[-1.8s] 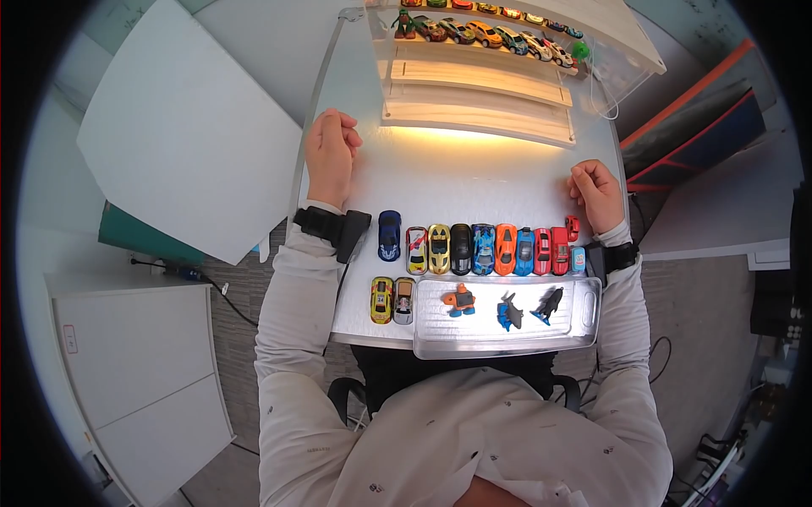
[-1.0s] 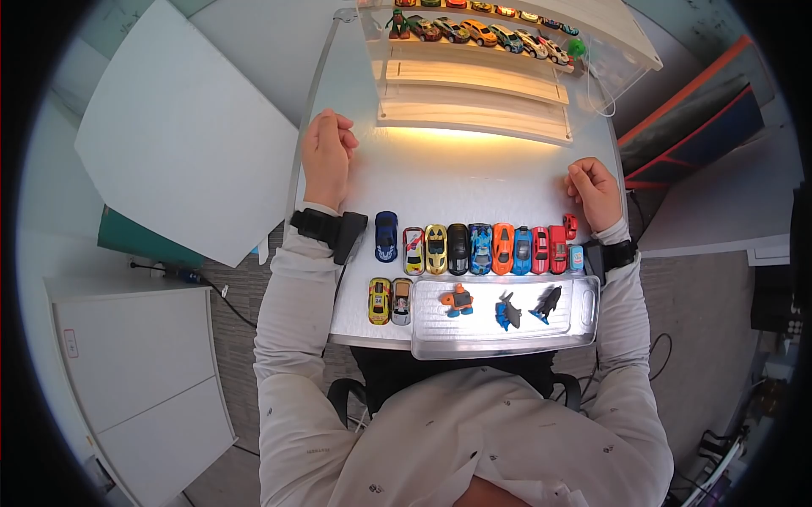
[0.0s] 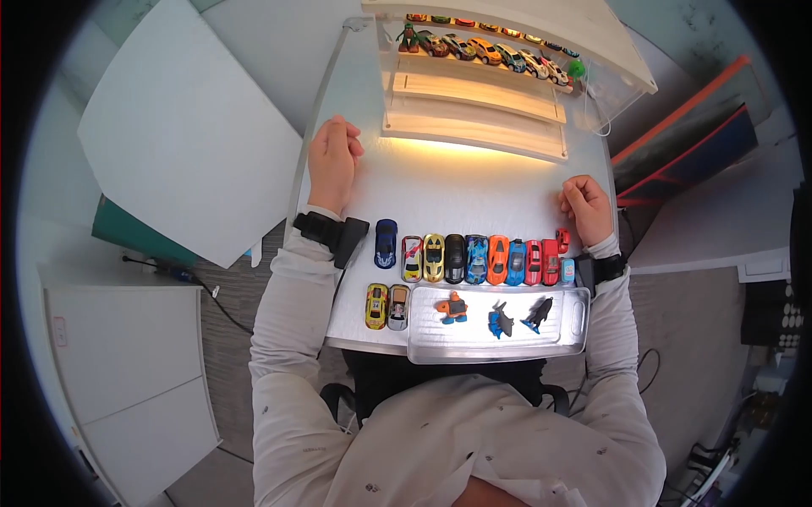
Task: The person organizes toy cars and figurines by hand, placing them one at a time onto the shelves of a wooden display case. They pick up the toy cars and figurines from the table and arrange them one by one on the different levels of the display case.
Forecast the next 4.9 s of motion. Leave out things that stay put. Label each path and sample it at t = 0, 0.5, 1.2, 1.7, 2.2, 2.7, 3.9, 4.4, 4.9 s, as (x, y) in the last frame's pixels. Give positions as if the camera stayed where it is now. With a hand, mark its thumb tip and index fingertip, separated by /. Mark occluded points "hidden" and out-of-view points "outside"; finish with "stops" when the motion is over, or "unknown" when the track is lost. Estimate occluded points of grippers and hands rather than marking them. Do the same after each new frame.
right hand: (567, 184)/(564, 189) (578, 179)/(572, 183) (494, 101)/(499, 53) (491, 86)/(496, 46) stops

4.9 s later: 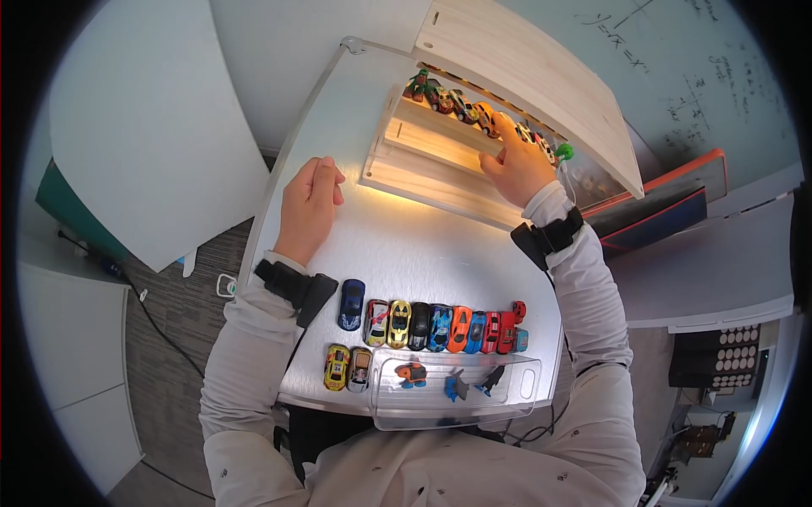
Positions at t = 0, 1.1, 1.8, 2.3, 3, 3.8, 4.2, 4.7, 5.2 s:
left hand: (327, 162)/(338, 184) (327, 160)/(337, 185) (328, 162)/(338, 184) (331, 166)/(341, 180) (332, 167)/(344, 184) (338, 184)/(337, 173) (338, 399)/(346, 358) (353, 395)/(363, 355) (354, 394)/(364, 352)
right hand: (487, 156)/(498, 118) (485, 154)/(498, 116) (547, 275)/(551, 256) (537, 323)/(538, 309) (520, 335)/(529, 331) (541, 333)/(540, 331) (533, 404)/(550, 350) (504, 426)/(539, 356) (506, 417)/(538, 353)

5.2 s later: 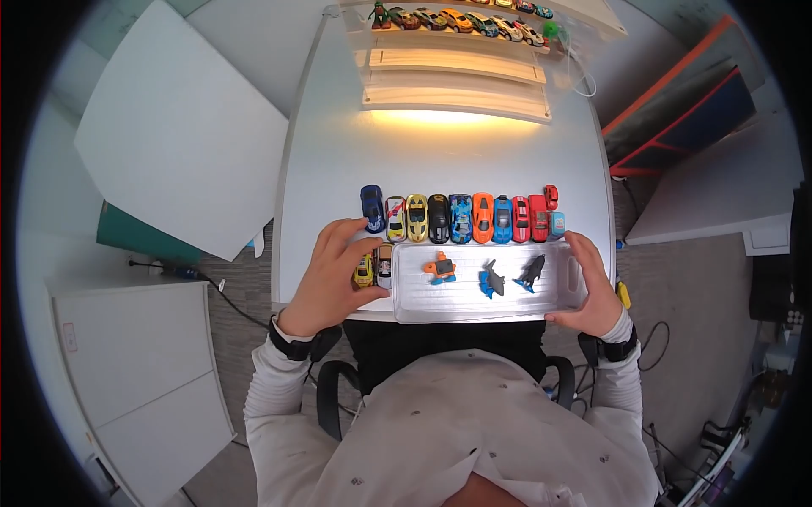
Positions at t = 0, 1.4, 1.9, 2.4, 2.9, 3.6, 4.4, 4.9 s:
left hand: (380, 294)/(378, 245) (378, 295)/(380, 230) (367, 217)/(371, 183) (372, 199)/(370, 192) (370, 196)/(369, 193) (357, 202)/(368, 193) (369, 222)/(375, 194) (367, 215)/(365, 187)
right hand: (552, 317)/(570, 232) (556, 330)/(587, 235) (616, 168)/(596, 160) (592, 165)/(582, 161) (583, 167)/(576, 164) (583, 164)/(576, 162) (579, 170)/(571, 168) (577, 170)/(571, 168)

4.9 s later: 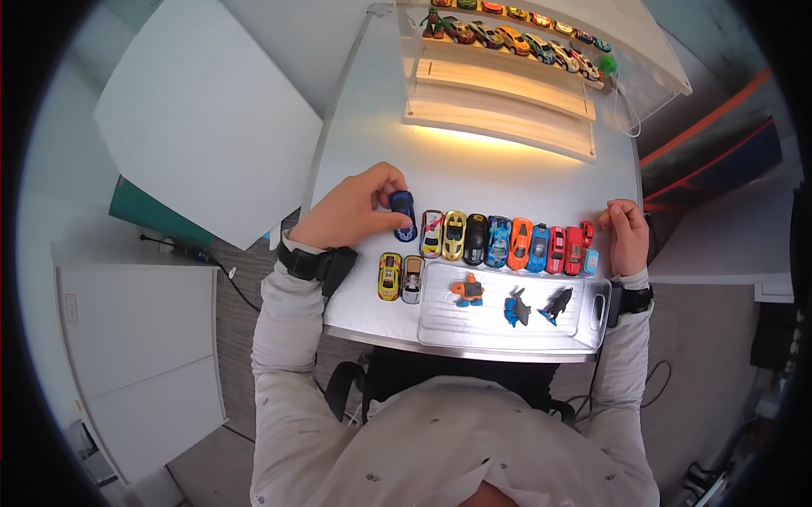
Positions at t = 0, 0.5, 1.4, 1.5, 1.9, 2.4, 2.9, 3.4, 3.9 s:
dark blue toy car: (403, 215) (413, 177) (391, 160) (390, 162) (388, 165) stops
left hand: (401, 225)/(403, 195) (406, 159)/(410, 149) (372, 134)/(391, 127) (371, 135)/(393, 128) (373, 137)/(395, 131) (380, 143)/(397, 133) stops

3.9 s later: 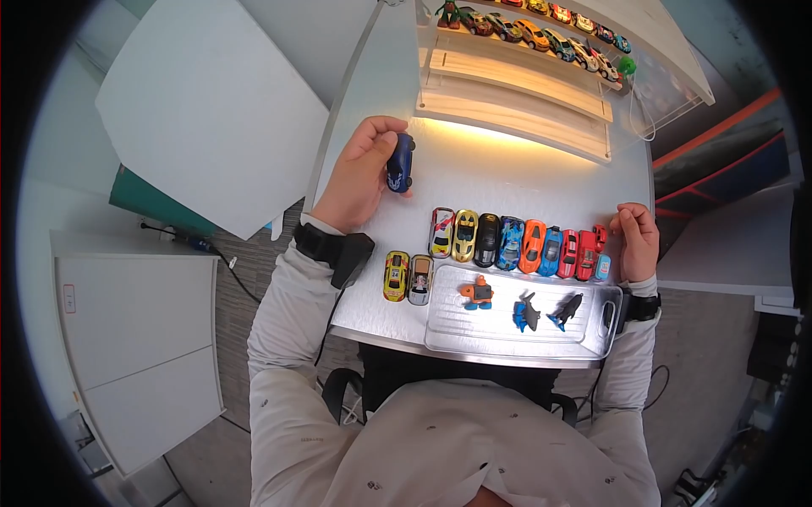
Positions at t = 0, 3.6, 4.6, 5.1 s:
dark blue toy car: (400, 162) (426, 180) (430, 173) (432, 174)
left hand: (390, 134)/(405, 129) (413, 195)/(429, 167) (420, 190)/(427, 163) (418, 192)/(426, 159)

